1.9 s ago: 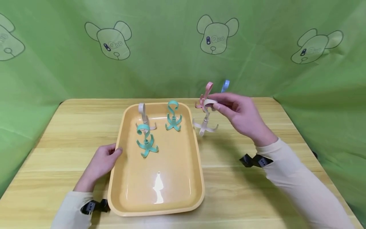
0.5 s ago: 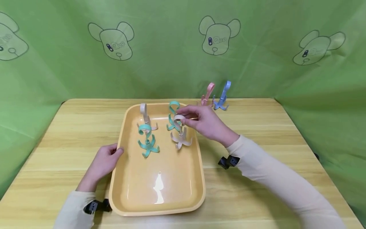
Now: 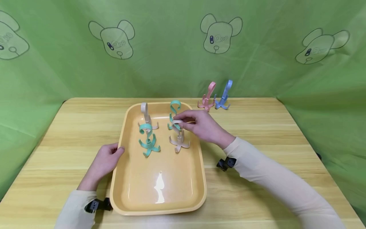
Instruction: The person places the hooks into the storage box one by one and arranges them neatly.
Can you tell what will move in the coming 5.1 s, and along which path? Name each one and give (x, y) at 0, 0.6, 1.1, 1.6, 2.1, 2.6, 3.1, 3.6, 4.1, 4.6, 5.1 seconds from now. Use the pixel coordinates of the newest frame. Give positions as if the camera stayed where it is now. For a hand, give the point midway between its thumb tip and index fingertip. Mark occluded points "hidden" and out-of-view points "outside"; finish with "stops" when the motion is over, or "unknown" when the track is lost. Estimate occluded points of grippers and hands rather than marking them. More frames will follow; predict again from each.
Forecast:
right hand: (186, 122) (189, 123) (194, 122) (202, 118) (208, 116) (219, 110) (230, 103) (235, 95) (238, 86) (239, 82) (236, 83)

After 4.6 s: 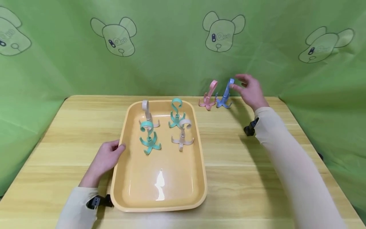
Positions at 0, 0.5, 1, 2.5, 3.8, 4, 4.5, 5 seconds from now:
blue four-prong hook: (226, 95) (226, 94) (227, 95) (237, 103) (226, 119) (224, 122) (217, 126) (204, 135)
right hand: (241, 81) (237, 82) (239, 83) (250, 89) (240, 108) (238, 111) (231, 116) (216, 126)

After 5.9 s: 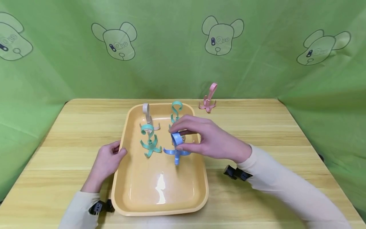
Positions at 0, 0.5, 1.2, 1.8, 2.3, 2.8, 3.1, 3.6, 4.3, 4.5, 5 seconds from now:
blue four-prong hook: (177, 148) (164, 154) (154, 167) stops
right hand: (183, 142) (169, 148) (158, 160) (157, 163) (157, 158) (166, 148) (178, 141) (195, 128) (216, 105) (220, 101) (222, 92)

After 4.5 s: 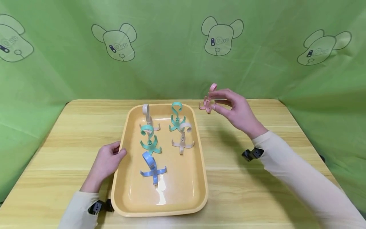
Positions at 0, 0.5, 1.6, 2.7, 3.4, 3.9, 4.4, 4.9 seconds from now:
pink four-prong hook: (209, 99) (209, 99) (209, 99) (211, 98) (215, 102) (217, 106) (220, 110) (224, 115)
right hand: (220, 102) (222, 92) (223, 86) (223, 88) (227, 91) (229, 94) (231, 98) (235, 103)

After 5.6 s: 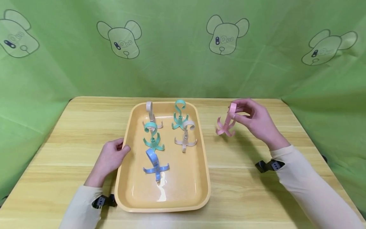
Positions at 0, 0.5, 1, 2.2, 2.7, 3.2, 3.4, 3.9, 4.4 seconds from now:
pink four-prong hook: (228, 121) (227, 128) (225, 135) (209, 145) (200, 147) (191, 151) (188, 154) (186, 163) (188, 164)
right hand: (239, 110) (238, 118) (237, 125) (220, 138) (210, 138) (200, 143) (197, 147) (194, 156) (193, 154)

